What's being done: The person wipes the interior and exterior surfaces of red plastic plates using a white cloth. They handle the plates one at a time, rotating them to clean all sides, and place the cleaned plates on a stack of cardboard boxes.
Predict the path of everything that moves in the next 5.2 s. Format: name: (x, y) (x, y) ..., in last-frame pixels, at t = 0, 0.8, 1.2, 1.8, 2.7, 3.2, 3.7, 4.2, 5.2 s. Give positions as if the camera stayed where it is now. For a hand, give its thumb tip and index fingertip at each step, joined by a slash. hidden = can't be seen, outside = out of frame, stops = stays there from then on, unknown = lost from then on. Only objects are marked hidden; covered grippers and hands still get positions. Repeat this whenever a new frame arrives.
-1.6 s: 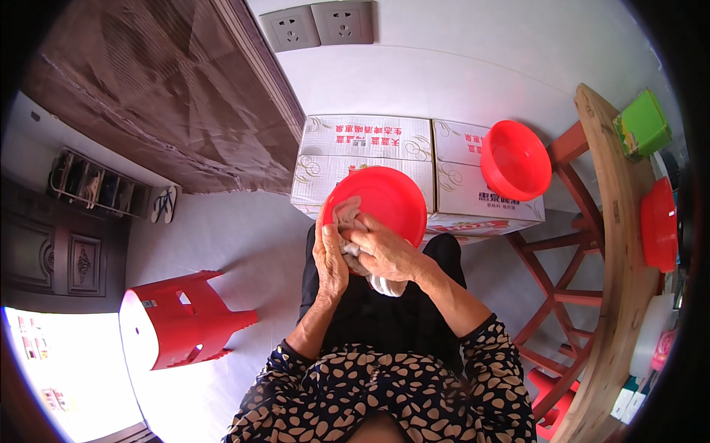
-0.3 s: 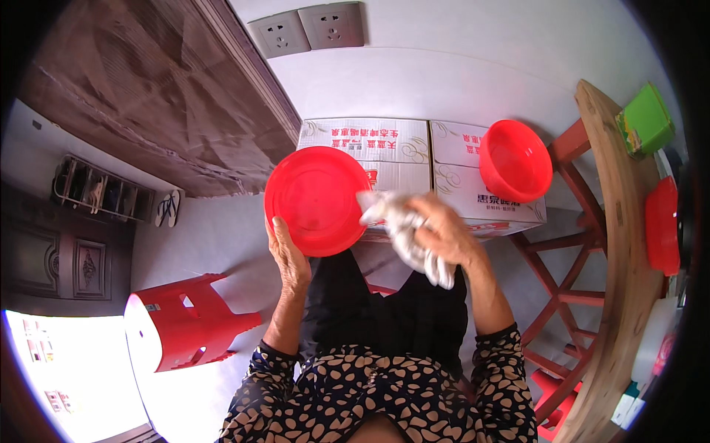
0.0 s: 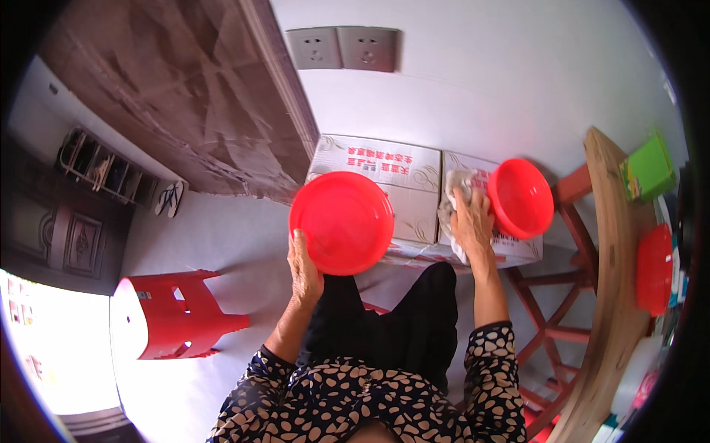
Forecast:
red plastic plate: (341, 223) (347, 175) (347, 157) stops
large off-white cloth: (460, 205) (466, 212) (466, 212) (466, 212) (466, 212) (466, 212) (466, 212) (466, 212) (566, 266)
small white cloth: hidden hidden hidden hidden hidden hidden (494, 361) (446, 286) (439, 261)
left hand: (296, 233)/(307, 219) (319, 188)/(314, 180) (324, 175)/(315, 167) (321, 180)/(307, 173) (421, 214)/(426, 206) (459, 237)/(464, 223) (473, 264)/(480, 242) (438, 273)/(452, 259) (441, 230)/(445, 240)
right hand: (458, 216)/(459, 189) (384, 187)/(383, 183) (465, 309)/(463, 308) (445, 344)/(446, 329) (449, 360)/(459, 347) (446, 336)/(456, 324) (525, 358)/(527, 350) (467, 270)/(477, 250) (576, 257)/(585, 251)

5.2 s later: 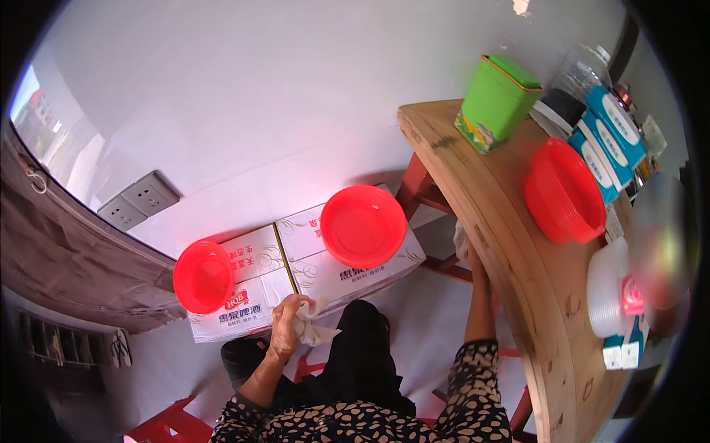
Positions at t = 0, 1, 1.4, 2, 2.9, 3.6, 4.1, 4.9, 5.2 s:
large off-white cloth: (461, 241) (447, 213) stops
small white cloth: (311, 327) (333, 290) (321, 304) (282, 276) (299, 291) (281, 286) (283, 290) (261, 305) (289, 320)
red plastic plate: (363, 226) (360, 220) (346, 240) (348, 240) (350, 229) (234, 351) (255, 338) (269, 323) (270, 322)
stack of red plastic plates: (362, 230) (360, 225) (349, 245) stops
left hand: (298, 300)/(310, 304) (336, 247)/(331, 257) (324, 268)/(320, 276) (312, 249)/(302, 253) (311, 231)/(307, 242) (214, 365)/(206, 346) (240, 343)/(235, 327) (245, 325)/(249, 311) (246, 327)/(250, 313)
right hand: (469, 225)/(476, 212) (399, 215)/(407, 219) (390, 235)/(400, 236) (392, 229)/(399, 229) (398, 215)/(400, 224) (293, 302)/(280, 274) (292, 289)/(279, 276) (268, 313)/(257, 304) (295, 315)/(295, 307)

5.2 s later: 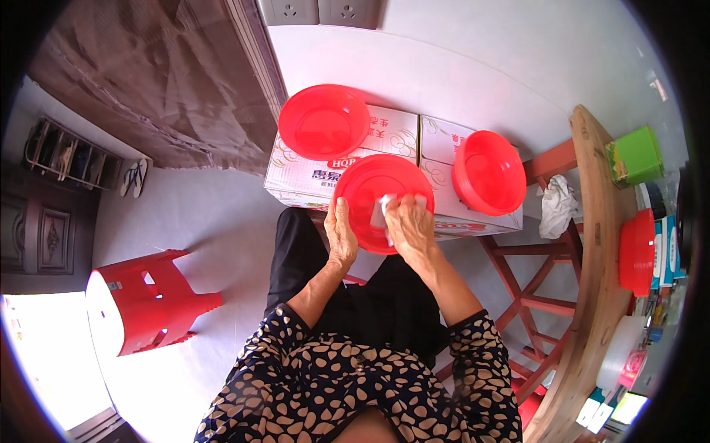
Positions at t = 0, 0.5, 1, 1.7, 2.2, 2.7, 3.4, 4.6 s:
small white cloth: (385, 214) (380, 186) (374, 217) (356, 201) (375, 214) (369, 183) (368, 165) (347, 170)
left hand: (341, 197)/(346, 187) (345, 200)/(353, 191) (342, 197)/(352, 190) (336, 192)/(358, 189) (334, 195)/(348, 187) (334, 194)/(350, 187) (326, 200)/(340, 192) (337, 205)/(338, 189)
right hand: (393, 212)/(399, 205) (388, 184)/(393, 171) (377, 232)/(372, 226) (364, 228)/(357, 221) (378, 229)/(382, 230) (375, 186)/(376, 171) (370, 163)/(369, 155) (339, 187)/(338, 180)

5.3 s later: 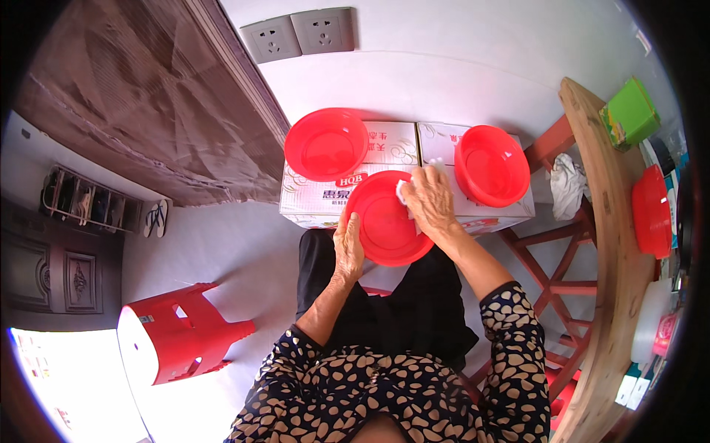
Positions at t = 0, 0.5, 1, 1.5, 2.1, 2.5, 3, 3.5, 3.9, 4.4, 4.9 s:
small white cloth: (407, 192) (396, 177) (394, 254) (387, 246) (384, 237) (380, 241) (370, 248) (386, 229) (360, 219) (349, 246) (352, 192)
red plastic plate: (390, 218) (384, 216) (400, 221) (396, 221) (390, 206) (374, 217) (383, 224) (381, 222) (397, 227) (385, 223) (388, 218)
left hand: (354, 213)/(358, 202) (348, 213)/(349, 201) (364, 216)/(358, 198) (358, 217)/(355, 198) (350, 219)/(333, 190) (335, 232)/(339, 214) (341, 229)/(339, 208) (338, 227)/(343, 208) (335, 230)/(355, 214) (316, 231)/(348, 219) (325, 229)/(345, 213)
right hand: (407, 193)/(411, 192) (392, 184)/(397, 185) (402, 240)/(404, 235) (388, 255)/(384, 238) (386, 252)/(383, 240) (387, 264)/(381, 246) (377, 273)/(367, 257) (394, 246)/(388, 223) (368, 220)/(370, 198) (353, 251)/(346, 240) (353, 196)/(353, 190)

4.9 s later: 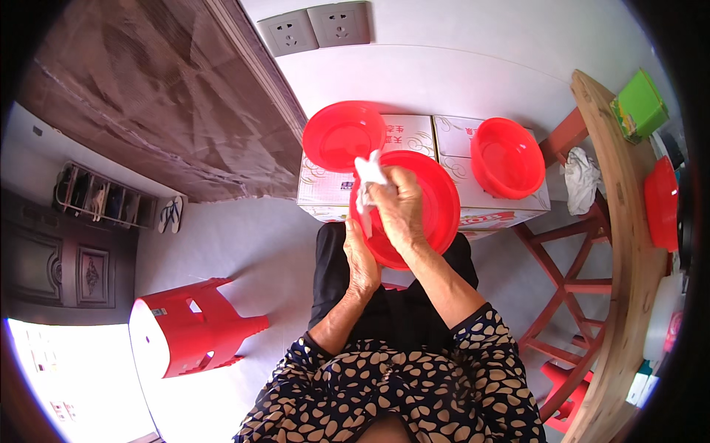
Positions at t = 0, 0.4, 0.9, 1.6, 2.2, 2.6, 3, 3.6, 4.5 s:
small white cloth: (369, 182) (356, 225) (367, 222) (404, 181) (422, 182) (416, 235) (424, 219) (377, 254) (397, 244)
red plastic plate: (405, 209) (393, 206) (397, 216) (396, 216) (402, 210) (407, 213) (407, 215) (400, 212) (390, 212)
left hand: (343, 220)/(362, 205) (334, 212)/(356, 204) (344, 221)/(365, 215) (356, 219)/(359, 199) (367, 214)/(357, 188) (372, 217)/(361, 192) (370, 216)/(362, 192) (358, 220)/(354, 199) (346, 217)/(346, 195)
right hand: (370, 186)/(371, 180) (361, 227)/(350, 217) (374, 232)/(366, 229) (409, 193)/(409, 186) (435, 190)/(425, 176) (425, 252)/(425, 239) (434, 232)/(427, 228) (386, 272)/(370, 244) (398, 257)/(402, 252)

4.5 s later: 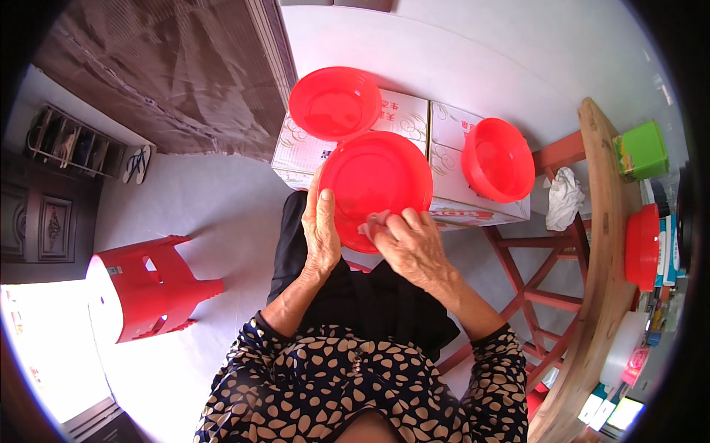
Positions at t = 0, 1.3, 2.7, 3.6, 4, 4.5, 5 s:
small white cloth: (375, 226) (394, 175) (393, 153) (371, 181) (422, 183) (376, 196) (390, 179)
red plastic plate: (375, 192) (393, 221) (371, 186) (378, 180) (390, 177) (404, 173) (396, 194)
left hand: (328, 189)/(330, 165) (394, 254)/(399, 238) (343, 183)/(356, 166) (354, 185)/(365, 172) (381, 195)/(382, 169) (381, 216)/(387, 189) (384, 222)/(389, 191)
right hand: (374, 240)/(380, 235) (404, 175)/(401, 167) (404, 167)/(402, 146) (389, 167)/(384, 142) (429, 173)/(426, 158) (383, 182)/(386, 177) (396, 161)/(402, 153)

